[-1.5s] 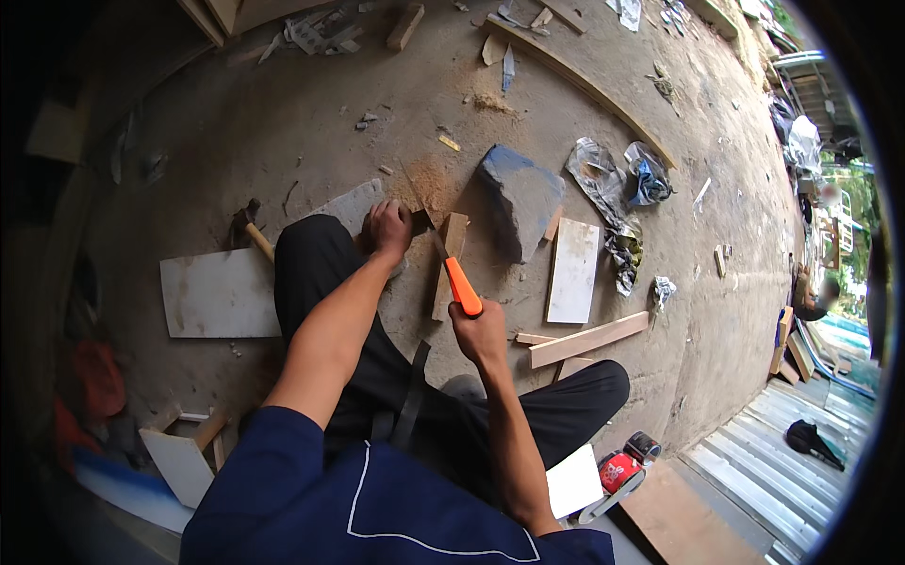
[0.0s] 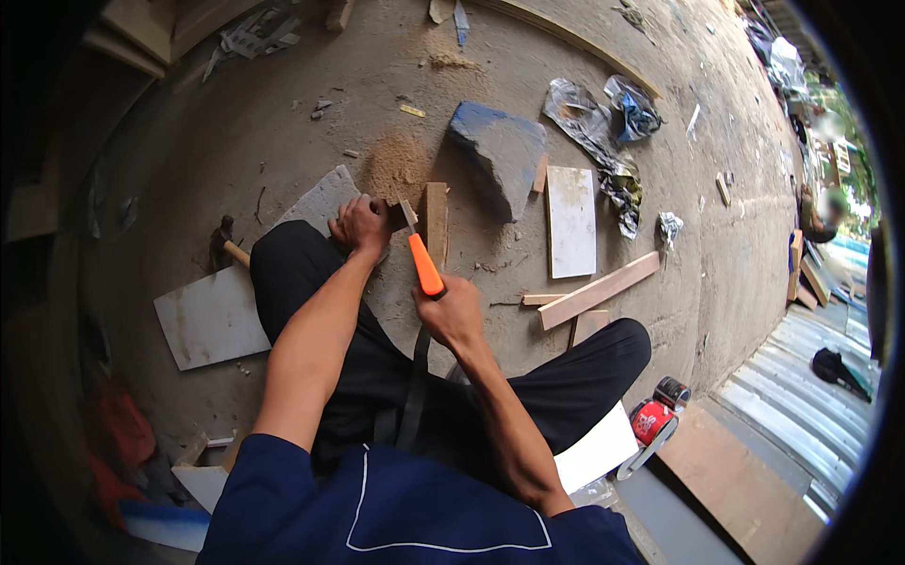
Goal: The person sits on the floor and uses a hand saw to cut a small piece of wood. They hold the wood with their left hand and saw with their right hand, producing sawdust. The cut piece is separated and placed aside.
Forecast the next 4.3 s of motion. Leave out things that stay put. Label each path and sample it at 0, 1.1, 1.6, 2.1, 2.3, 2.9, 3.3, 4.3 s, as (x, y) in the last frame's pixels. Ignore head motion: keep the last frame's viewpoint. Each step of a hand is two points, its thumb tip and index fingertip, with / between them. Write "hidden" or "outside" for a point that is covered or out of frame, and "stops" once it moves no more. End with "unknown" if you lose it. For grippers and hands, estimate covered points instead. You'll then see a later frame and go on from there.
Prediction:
hand saw with orange handle: (414, 240) (502, 262) (485, 261) (475, 237) (463, 202) (456, 282) (377, 262) (324, 253)
dark brown piece of wood: (394, 216) (441, 192) (425, 189) (430, 192) (429, 181) (402, 208) (365, 227) (334, 229)
left hand: (374, 202)/(371, 209) (422, 179)/(415, 187) (405, 178)/(399, 185) (414, 179)/(406, 185) (412, 174)/(406, 180) (381, 201)/(377, 206) (342, 222)/(340, 226) (313, 222)/(311, 226)
right hand: (417, 287)/(431, 292) (507, 313)/(509, 302) (493, 310)/(496, 306) (484, 281)/(489, 278) (469, 238)/(474, 237) (469, 327)/(473, 326) (388, 302)/(398, 304) (331, 297)/(346, 301)

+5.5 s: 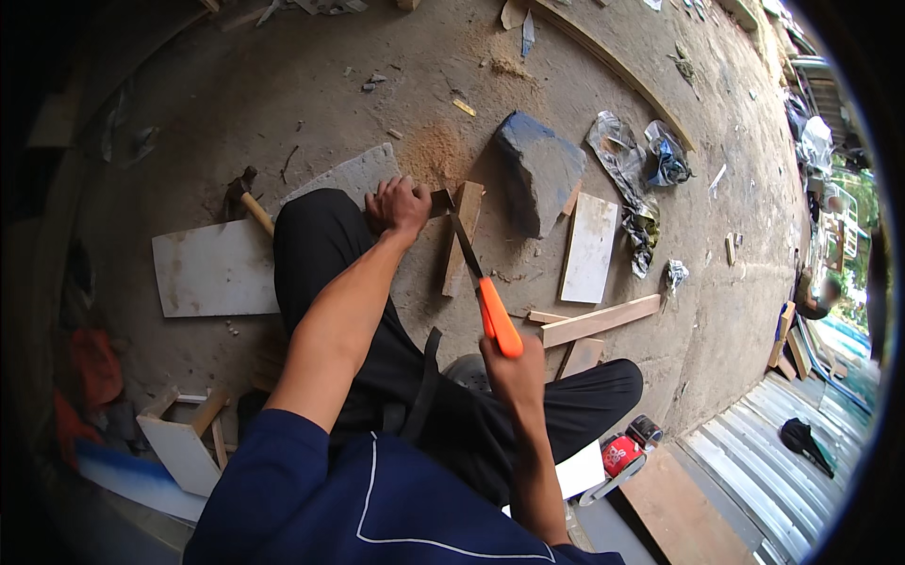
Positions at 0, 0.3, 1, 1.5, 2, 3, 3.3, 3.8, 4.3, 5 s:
hand saw with orange handle: (482, 278) (476, 309) (509, 268) (589, 282) (519, 274) (494, 295) (459, 211) (473, 248) (490, 264) (425, 182)
dark brown piece of wood: (438, 202) (426, 197) (464, 207) (526, 230) (467, 205) (440, 189) (430, 178) (431, 174) (441, 172) (410, 164)
left hand: (415, 188)/(409, 192) (402, 182)/(397, 186) (443, 194)/(436, 196) (513, 212)/(503, 218) (447, 185)/(441, 189) (416, 177)/(412, 181) (407, 162)/(403, 167) (408, 162)/(404, 167) (420, 158)/(414, 163) (389, 153)/(386, 157)
right hand: (479, 327)/(489, 335) (471, 362)/(482, 368) (508, 332)/(516, 338) (587, 330)/(588, 334) (518, 331)/(523, 332) (495, 347)/(503, 348) (458, 265)/(470, 273) (472, 303)/(478, 303) (490, 307)/(493, 307) (423, 222)/(435, 232)

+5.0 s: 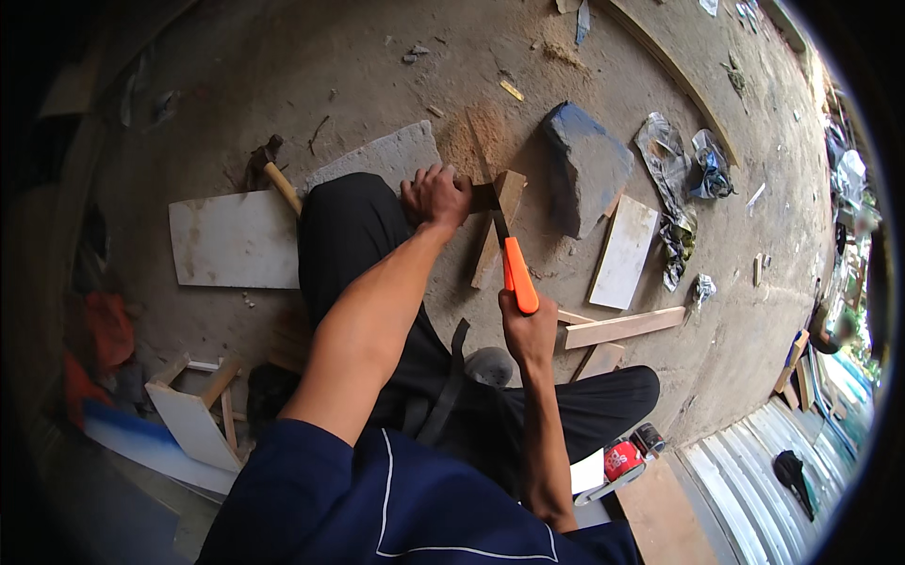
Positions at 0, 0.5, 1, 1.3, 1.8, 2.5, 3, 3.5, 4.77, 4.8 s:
hand saw with orange handle: (509, 240) (501, 248) (539, 339) (552, 252) (558, 286) (541, 321) (546, 314) (609, 303) (624, 354) (620, 335)
dark brown piece of wood: (482, 198) (474, 193) (498, 217) (515, 211) (517, 224) (499, 217) (515, 243) (564, 253) (585, 262) (583, 263)
left hand: (459, 181)/(453, 185) (448, 175)/(442, 179) (474, 197)/(467, 201) (493, 189)/(487, 195) (497, 210)/(489, 212) (476, 193)/(467, 197) (494, 226)/(487, 228) (548, 235)/(541, 239) (572, 242)/(564, 246) (569, 244)/(561, 247)
right hand: (504, 293)/(514, 304) (495, 307)/(504, 318) (532, 398)/(537, 396) (549, 310)/(555, 316) (551, 342)/(554, 344) (533, 376)/(539, 376) (535, 367)/(540, 369) (603, 349)/(605, 349) (612, 396)/(614, 394) (607, 382)/(609, 381)

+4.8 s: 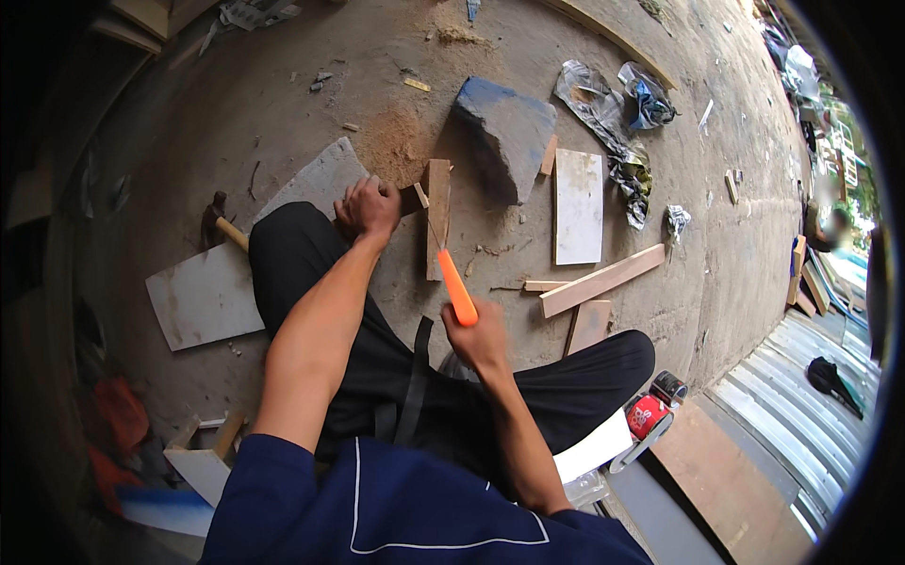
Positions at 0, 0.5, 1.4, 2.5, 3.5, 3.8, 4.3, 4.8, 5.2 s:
hand saw with orange handle: (443, 253) (419, 219) (471, 190) (387, 322) (488, 550) outside (485, 399) (412, 219) (368, 193)
dark brown piece of wood: (410, 199) (401, 188) (438, 173) (352, 202) (431, 438) (501, 451) (410, 253) (381, 158) (358, 159)
left hand: (383, 185)/(380, 192) (377, 179)/(373, 186) (415, 157)/(411, 164) (323, 193)/(324, 199) (423, 458)/(396, 428) (482, 472)/(465, 449) (399, 287)/(373, 229) (366, 184)/(353, 145) (356, 179)/(336, 151)
right hand: (443, 310)/(454, 310) (424, 280)/(433, 277) (476, 237)/(481, 239) (386, 376)/(397, 376) outside/(492, 560) outside (482, 479)/(498, 465) (415, 290)/(429, 297) (371, 262)/(391, 273)

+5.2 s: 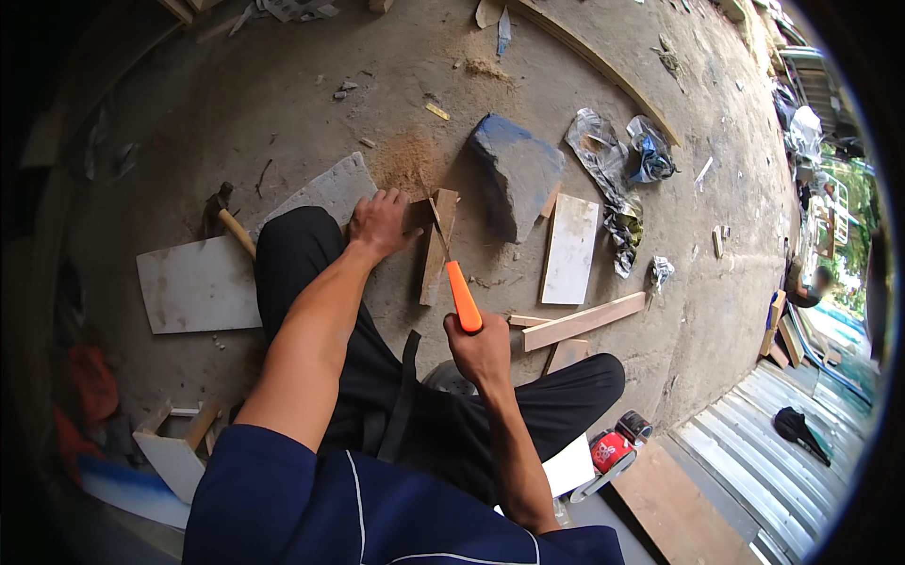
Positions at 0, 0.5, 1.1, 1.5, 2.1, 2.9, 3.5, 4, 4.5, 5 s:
hand saw with orange handle: (451, 264) (458, 263) (482, 305) (436, 303) (472, 338) (507, 330) (451, 295) (478, 306) (479, 333) (480, 361)
dark brown piece of wood: (420, 212) (421, 220) (420, 205) (411, 248) (436, 262) (451, 235) (429, 242) (441, 242) (439, 249) (437, 254)
left hand: (415, 230)/(401, 200) (417, 238)/(403, 210) (414, 222)/(401, 191) (391, 267)/(393, 230) (425, 262)/(410, 246) (432, 222)/(424, 225) (409, 227)/(402, 231) (425, 227)/(418, 231) (421, 232)/(412, 235) (417, 233)/(408, 236)
right hand: (451, 324)/(462, 332) (461, 321)/(471, 327) (484, 366)/(491, 367) (437, 360)/(448, 373) (467, 393)/(473, 395) (505, 384)/(511, 385) (449, 343)/(456, 349) (476, 364)/(482, 365) (477, 386)/(480, 384) (478, 409)/(485, 409)

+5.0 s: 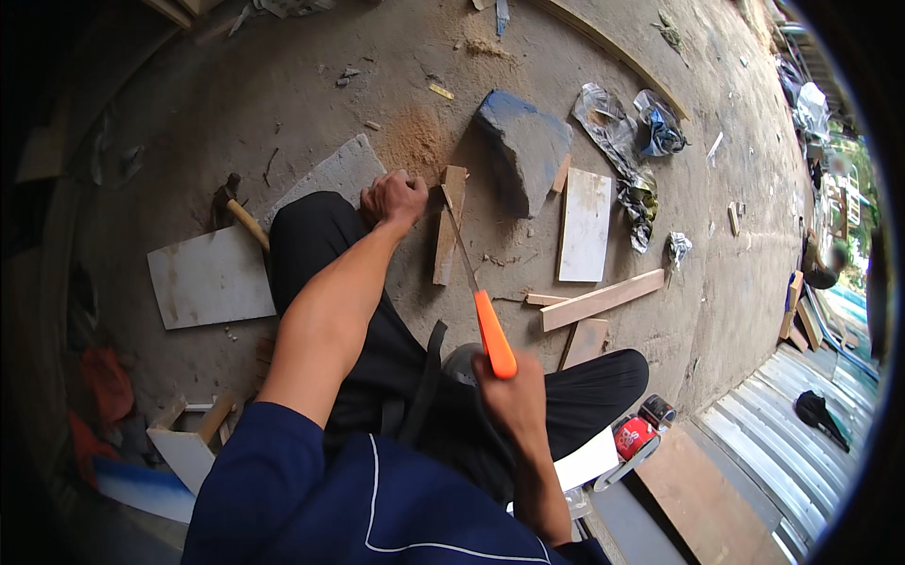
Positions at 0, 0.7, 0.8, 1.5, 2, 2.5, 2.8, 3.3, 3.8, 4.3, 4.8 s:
hand saw with orange handle: (479, 292) (442, 248) (446, 242) (489, 328) (528, 340) (502, 283) (496, 287) (449, 261) (426, 265) (439, 256) (417, 229)
dark brown piece of wood: (436, 198) (421, 198) (427, 197) (441, 203) (459, 211) (450, 202) (445, 186) (414, 171) (400, 176) (407, 189) (401, 183)
left hand: (414, 175)/(406, 181) (402, 182)/(395, 188) (407, 178)/(399, 184) (419, 189)/(412, 194) (440, 188)/(432, 193) (429, 184)/(422, 191) (421, 170)/(415, 177) (392, 154)/(388, 162) (377, 154)/(371, 161) (385, 175)/(381, 181) (379, 170)/(376, 176)
right hand: (479, 349)/(488, 352) (462, 357)/(472, 359) (444, 305)/(457, 312) (485, 391)/(489, 383) (522, 390)/(526, 384) (502, 341)/(508, 344) (496, 353)/(500, 353) (442, 317)/(451, 317) (423, 315)/(430, 317) (442, 309)/(452, 314) (415, 282)/(427, 289)

